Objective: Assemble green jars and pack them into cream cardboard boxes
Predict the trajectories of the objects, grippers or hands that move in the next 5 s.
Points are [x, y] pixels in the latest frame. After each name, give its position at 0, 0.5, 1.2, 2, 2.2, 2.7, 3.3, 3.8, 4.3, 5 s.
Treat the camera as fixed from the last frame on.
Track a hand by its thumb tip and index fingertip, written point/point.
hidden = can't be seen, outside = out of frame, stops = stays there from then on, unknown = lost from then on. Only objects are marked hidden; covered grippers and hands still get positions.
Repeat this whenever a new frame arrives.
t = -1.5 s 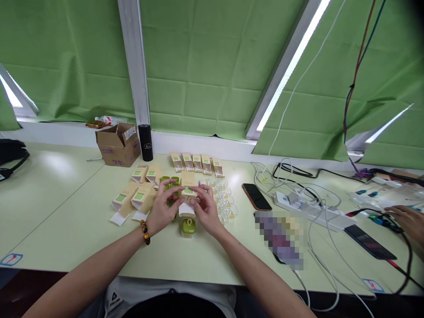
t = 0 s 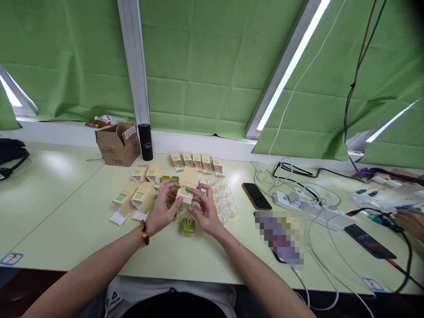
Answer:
cream cardboard box: [187, 186] [188, 185] [187, 183] [190, 190] [190, 190] [187, 190] [186, 196] [188, 212] [191, 216] [191, 218]
assembled green jar: [188, 226] [188, 226] [188, 226] [188, 226] [188, 226] [188, 226] [189, 228] [197, 210] [200, 211] [190, 216]
left hand: [182, 196]/[181, 188] [184, 199]/[182, 189] [184, 201]/[181, 188] [180, 194]/[183, 186] [181, 197]/[179, 181] [182, 200]/[183, 183] [182, 205]/[179, 188] [190, 221]/[190, 205] [185, 225]/[187, 213] [186, 226]/[186, 213]
right hand: [189, 206]/[187, 189] [190, 202]/[189, 189] [191, 203]/[186, 191] [190, 200]/[201, 179] [187, 203]/[201, 181] [193, 199]/[201, 179] [190, 238]/[190, 226] [199, 217]/[198, 201] [204, 218]/[200, 202] [198, 216]/[195, 219]

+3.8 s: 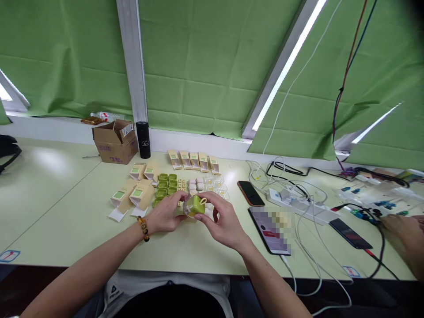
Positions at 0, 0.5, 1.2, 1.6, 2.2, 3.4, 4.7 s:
cream cardboard box: [186, 208] [189, 212] [188, 214] stops
assembled green jar: [195, 206] [198, 207] [188, 212] [188, 213] [191, 214] hidden hidden
left hand: [187, 217]/[188, 202] [183, 221]/[185, 209] [184, 222]/[183, 210] [185, 223]/[184, 210] [180, 209]/[189, 205] [184, 210]/[186, 208] [181, 220]/[183, 224]
right hand: [197, 212]/[196, 197] [201, 214]/[198, 198] [196, 212]/[192, 215] [195, 211]/[191, 215] [203, 208]/[200, 206] [199, 215]/[197, 211] [200, 221]/[196, 225]

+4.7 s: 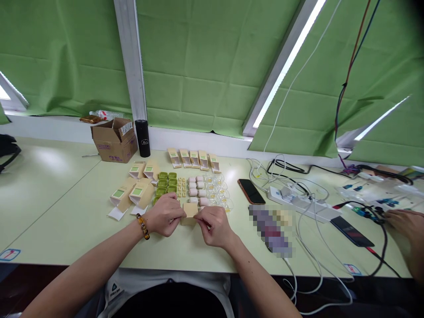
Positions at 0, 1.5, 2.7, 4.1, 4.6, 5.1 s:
cream cardboard box: [189, 214] [193, 215] [163, 157] stops
green jar lid: hidden hidden [169, 208] [169, 208] [169, 209] [180, 186]
left hand: [180, 218]/[183, 222] [190, 222]/[200, 205] [163, 161]/[165, 152] [168, 175]/[171, 176] [166, 216]/[161, 216] [173, 192]/[174, 195]
right hand: [199, 219]/[196, 223] [214, 203]/[215, 207] [208, 208]/[207, 213] [203, 210]/[202, 213] [185, 222]/[187, 225] [183, 197]/[181, 179]

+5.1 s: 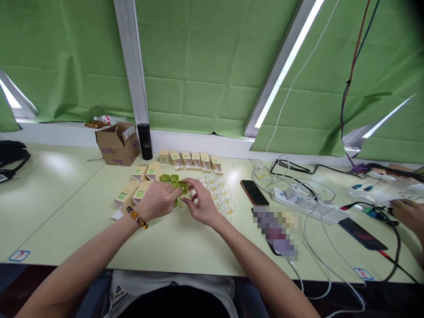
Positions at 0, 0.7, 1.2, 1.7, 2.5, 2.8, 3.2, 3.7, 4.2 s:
green jar lid: [182, 188] [185, 195] [183, 191] [183, 197] [173, 183] [174, 184] [175, 185] [180, 190] [182, 192]
small yellow ring handle: hidden hidden hidden hidden [182, 203] [182, 201] [189, 199] [188, 195] [186, 194]
left hand: [175, 194]/[175, 197] [177, 199]/[184, 190] [181, 201]/[179, 191] [179, 192]/[183, 196] [170, 185]/[175, 177] [171, 187]/[176, 178] [173, 189]/[175, 177] [181, 197]/[180, 184] [183, 200]/[182, 186]
right hand: [185, 199]/[182, 182] [191, 191]/[188, 190] [187, 196]/[184, 186] [180, 203]/[178, 190] [184, 204]/[183, 206] [186, 203]/[183, 206] [194, 199]/[185, 198] [194, 195]/[187, 196] [191, 195]/[185, 194]

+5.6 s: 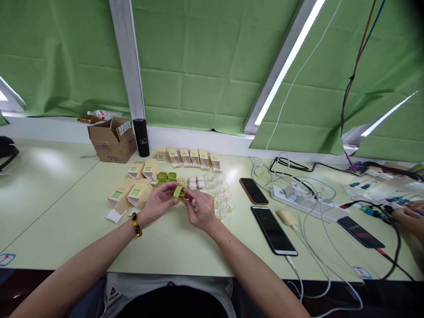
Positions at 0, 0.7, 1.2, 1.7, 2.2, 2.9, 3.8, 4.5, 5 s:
small yellow ring handle: [184, 193] [179, 192] [177, 192] [176, 191] [176, 191] [175, 188] hidden hidden hidden
left hand: [180, 201]/[180, 185] [174, 190]/[174, 187] [177, 192]/[177, 195] [177, 191]/[176, 194] [177, 191]/[175, 193] [175, 188]/[172, 191] [179, 199]/[183, 186] stops

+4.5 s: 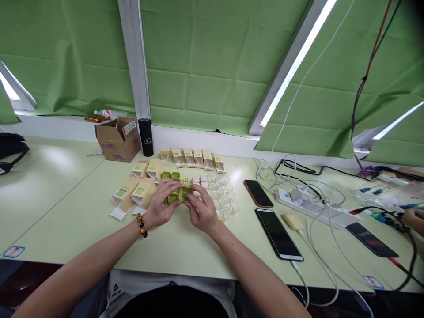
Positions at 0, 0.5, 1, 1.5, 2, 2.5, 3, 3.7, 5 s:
green jar lid: [185, 194] [185, 193] [184, 191] [184, 195] [183, 191] [179, 185] [177, 186] [175, 185] [180, 189]
white cylindrical insert: hidden hidden hidden hidden hidden [207, 203] [205, 205] [193, 185] [189, 190]
left hand: [182, 199]/[185, 187] [182, 199]/[185, 186] [178, 189]/[175, 197] [178, 190]/[178, 203] [182, 193]/[185, 185] [179, 191]/[177, 179] [179, 192]/[176, 178] [177, 190]/[174, 177] [180, 190]/[183, 181]
right hand: [188, 203]/[183, 194] [188, 202]/[182, 195] [188, 201]/[186, 187] [185, 201]/[187, 187] [189, 199]/[190, 184] [209, 213]/[207, 204] [206, 207]/[200, 200] [197, 185]/[193, 179] [189, 189]/[188, 186]

